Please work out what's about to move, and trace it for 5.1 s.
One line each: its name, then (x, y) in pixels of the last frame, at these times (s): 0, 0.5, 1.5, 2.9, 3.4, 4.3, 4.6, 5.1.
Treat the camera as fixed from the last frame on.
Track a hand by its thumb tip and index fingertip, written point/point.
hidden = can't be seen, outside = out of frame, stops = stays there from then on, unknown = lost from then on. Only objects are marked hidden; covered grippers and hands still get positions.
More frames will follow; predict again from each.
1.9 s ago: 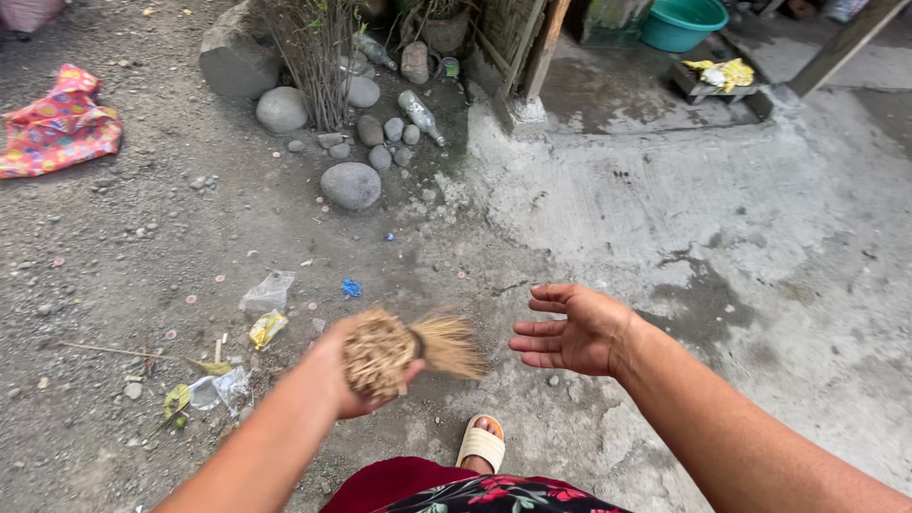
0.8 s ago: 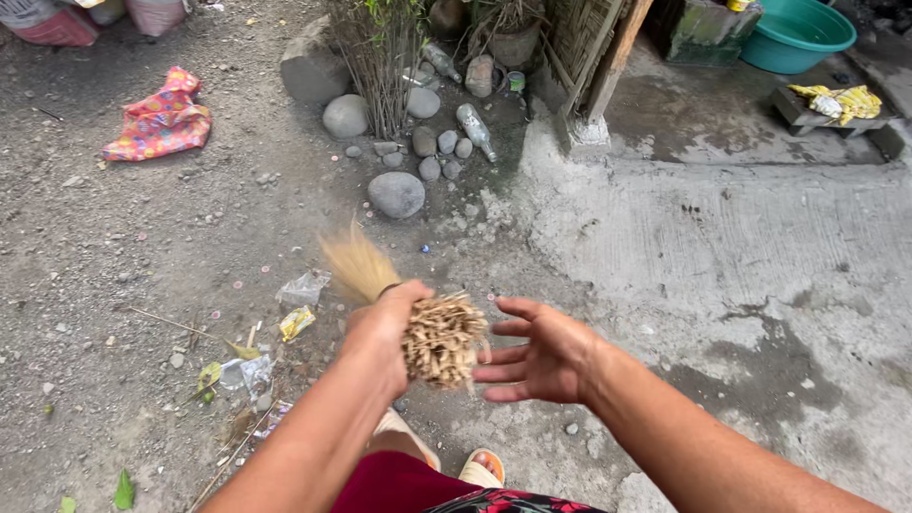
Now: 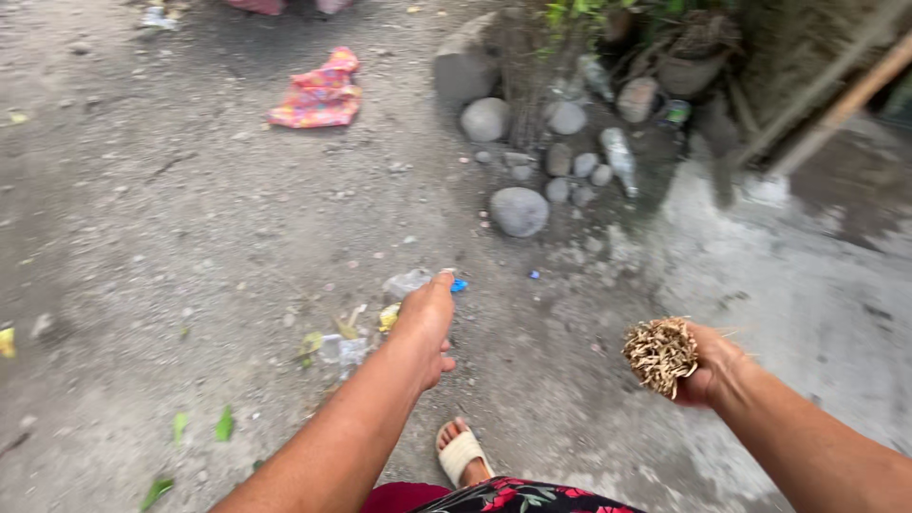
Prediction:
stick broom with black band: (667, 356) (616, 265) (599, 223) (546, 369) (536, 414) (469, 329) (443, 304) (396, 412)
left hand: (446, 274)/(443, 290) (468, 216)/(459, 239) (504, 166)/(487, 195) (489, 385)/(503, 391) (484, 375)/(522, 366) (433, 366)/(437, 395) (400, 441)/(411, 457) outside
right hand: (655, 323)/(642, 327) (641, 262)/(621, 283) (576, 198)/(573, 209) (538, 353)/(540, 388) (508, 385)/(537, 412) (444, 304)/(470, 335) (436, 295)/(436, 318) (380, 369)/(404, 403)

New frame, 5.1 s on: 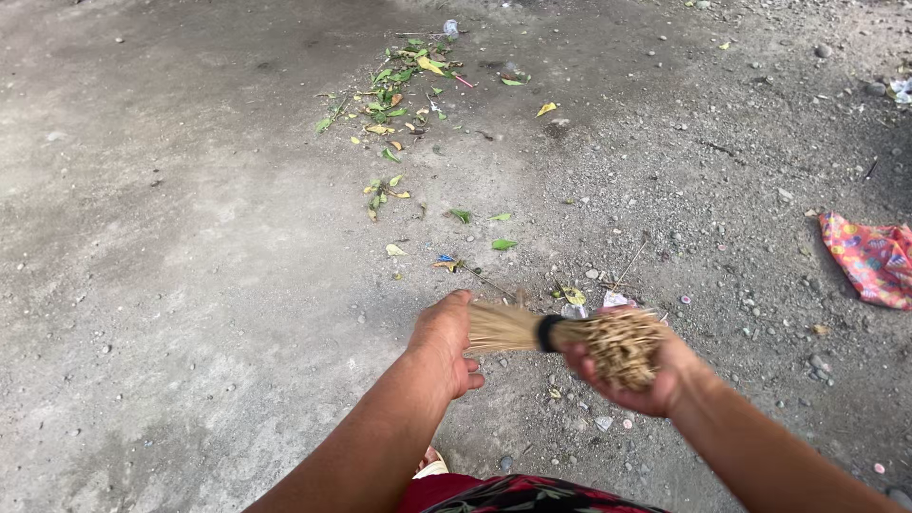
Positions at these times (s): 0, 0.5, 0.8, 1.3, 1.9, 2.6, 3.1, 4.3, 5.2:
stick broom with black band: (563, 335) (480, 298) (466, 290) (384, 262) (455, 204) (455, 155) (405, 145) (308, 82) (311, 25)
left hand: (469, 291)/(456, 312) (422, 267)/(415, 291) (372, 259)/(372, 280) (350, 247)/(354, 276) (360, 209)/(360, 241) (372, 170)/(371, 202) (327, 119)/(331, 152) (284, 95)/(294, 128) (293, 29)/(295, 60)
right hand: (602, 315)/(570, 343) (499, 286)/(472, 302) (499, 269)/(467, 292) (402, 244)/(384, 268) (461, 188)/(447, 208) (459, 138)/(450, 157) (435, 130)/(404, 151) (319, 66)/(308, 89) (330, 10)/(308, 25)

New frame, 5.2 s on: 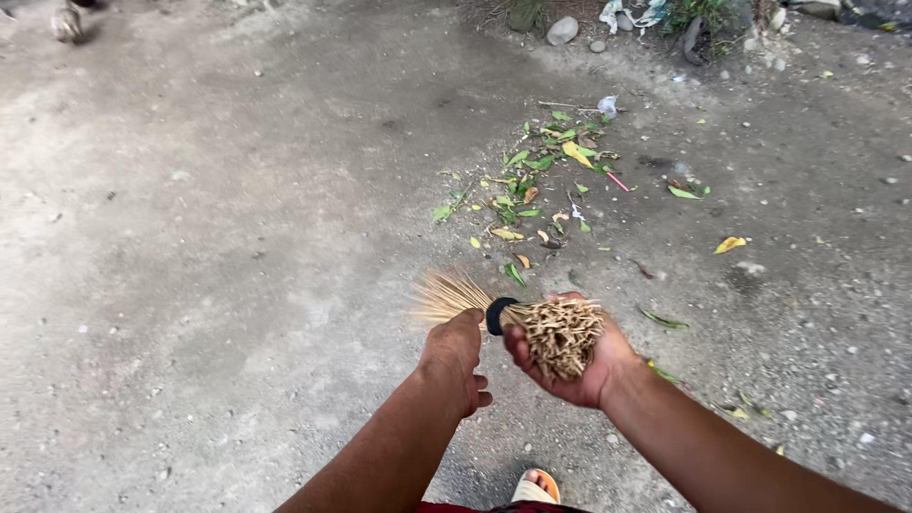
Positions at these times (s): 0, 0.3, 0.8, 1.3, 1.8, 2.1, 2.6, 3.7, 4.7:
stick broom with black band: (513, 318) (603, 322) (470, 246) (406, 187) (460, 197) (386, 157) (461, 143) (411, 72) (445, 80)
left hand: (478, 309)/(463, 329) (474, 297)/(460, 319) (431, 222)/(424, 248) (370, 188)/(371, 216) (356, 191)/(357, 216) (367, 174)/(372, 203) (383, 145)/(384, 171) (394, 72)/(390, 100) (364, 37)/(363, 66)
right hand: (552, 296)/(509, 318) (655, 311)/(604, 318) (517, 234)/(473, 247) (423, 172)/(400, 184) (487, 185)/(460, 195) (407, 142)/(388, 158) (484, 130)/(459, 140) (430, 59)/(410, 72) (469, 69)/(449, 77)

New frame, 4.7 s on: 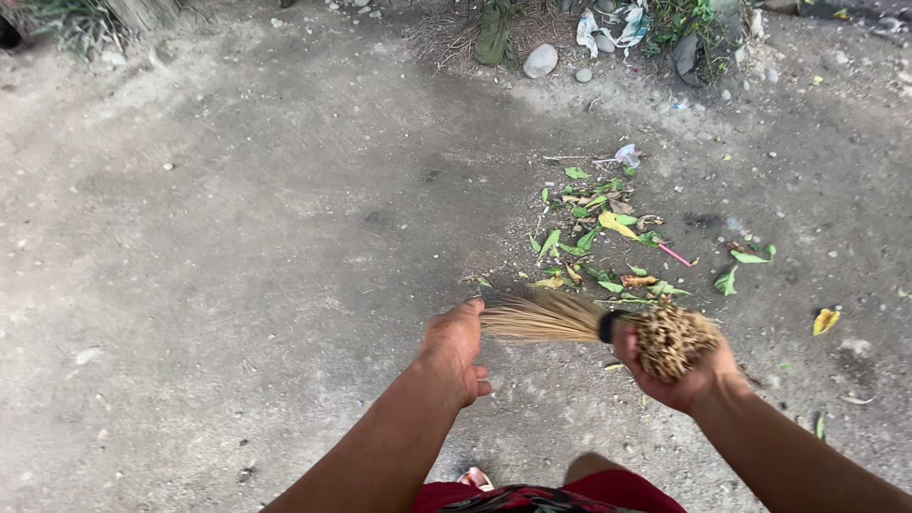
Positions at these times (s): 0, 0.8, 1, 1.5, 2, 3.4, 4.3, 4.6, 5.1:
stick broom with black band: (620, 329) (609, 252) (628, 222) (670, 218) (602, 144) (573, 82) (573, 34) (634, 58) (607, 44)
left hand: (478, 299)/(463, 321) (505, 238)/(489, 269) (540, 210)/(525, 239) (578, 172)/(557, 202) (575, 139)/(554, 170) (531, 78)/(522, 109) (533, 23)/(518, 55) (546, 21)/(529, 52) (562, 17)/(548, 45)
right hand: (678, 321)/(625, 321) (636, 239)/(603, 238) (643, 204)/(613, 211) (712, 205)/(669, 210) (641, 129)/(606, 141) (598, 74)/(571, 84) (600, 20)/(574, 34) (668, 41)/(638, 43) (643, 36)/(609, 42)

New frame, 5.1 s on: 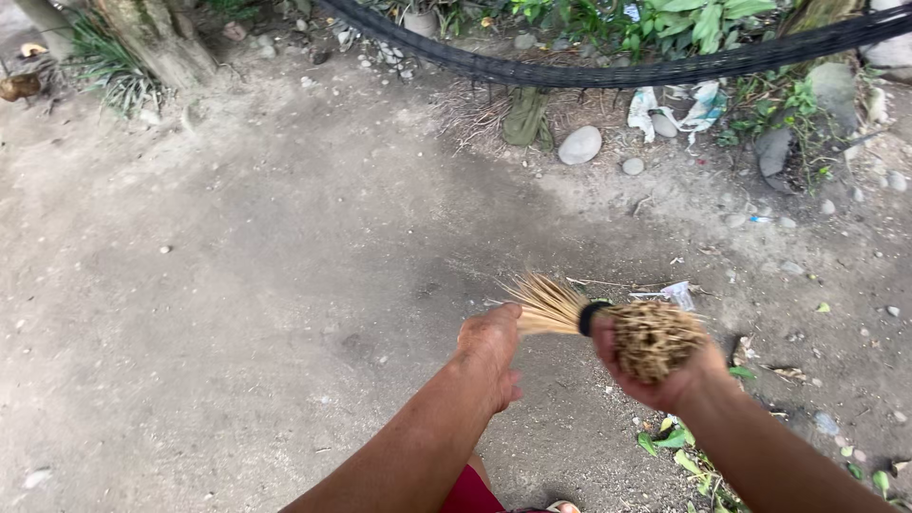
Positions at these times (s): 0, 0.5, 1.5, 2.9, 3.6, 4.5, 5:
stick broom with black band: (603, 322) (648, 303) (537, 198) (731, 210) (724, 181) (650, 97) (717, 129)
left hand: (512, 309)/(499, 322) (542, 248)/(528, 271) (507, 185)/(499, 208) (663, 166)/(634, 193) (667, 151)/(642, 180) (643, 75)/(621, 105) (648, 87)/(629, 116)
right hand: (665, 325)/(605, 318) (681, 283)/(630, 265) (585, 197)/(542, 197) (760, 214)/(722, 220) (744, 176)/(717, 189) (674, 92)/(649, 107) (740, 122)/(710, 135)

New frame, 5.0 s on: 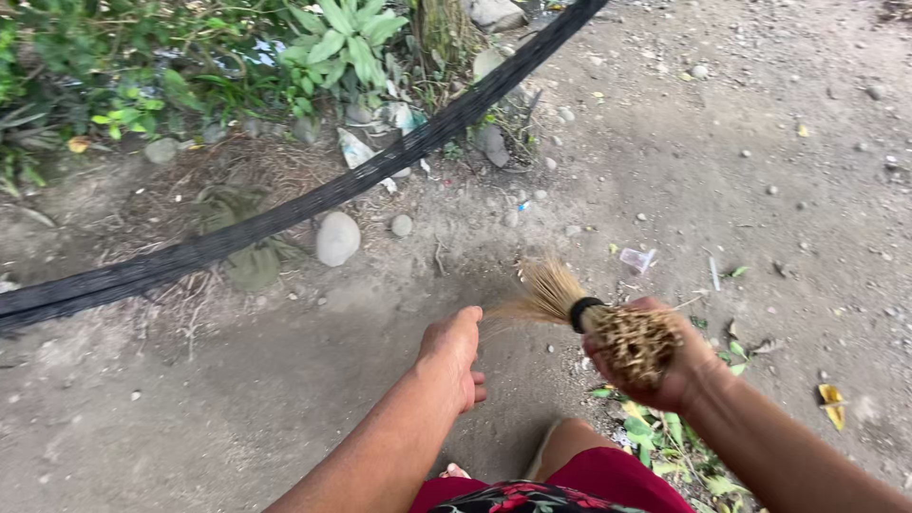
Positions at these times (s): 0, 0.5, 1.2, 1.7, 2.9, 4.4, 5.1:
stick broom with black band: (596, 321) (561, 263) (567, 208) (556, 176) (523, 125) (650, 169) (637, 122)
left hand: (477, 310)/(462, 332) (494, 236)/(471, 265) (530, 190)/(508, 224) (519, 171)/(501, 202) (410, 111)/(400, 141) (594, 137)/(566, 163) (611, 96)/(589, 127)
right hand: (623, 310)/(589, 326) (595, 242)/(565, 265) (598, 184)/(568, 213) (582, 159)/(558, 175) (556, 117)/(528, 123) (676, 169)/(649, 175) (664, 116)/(638, 126)

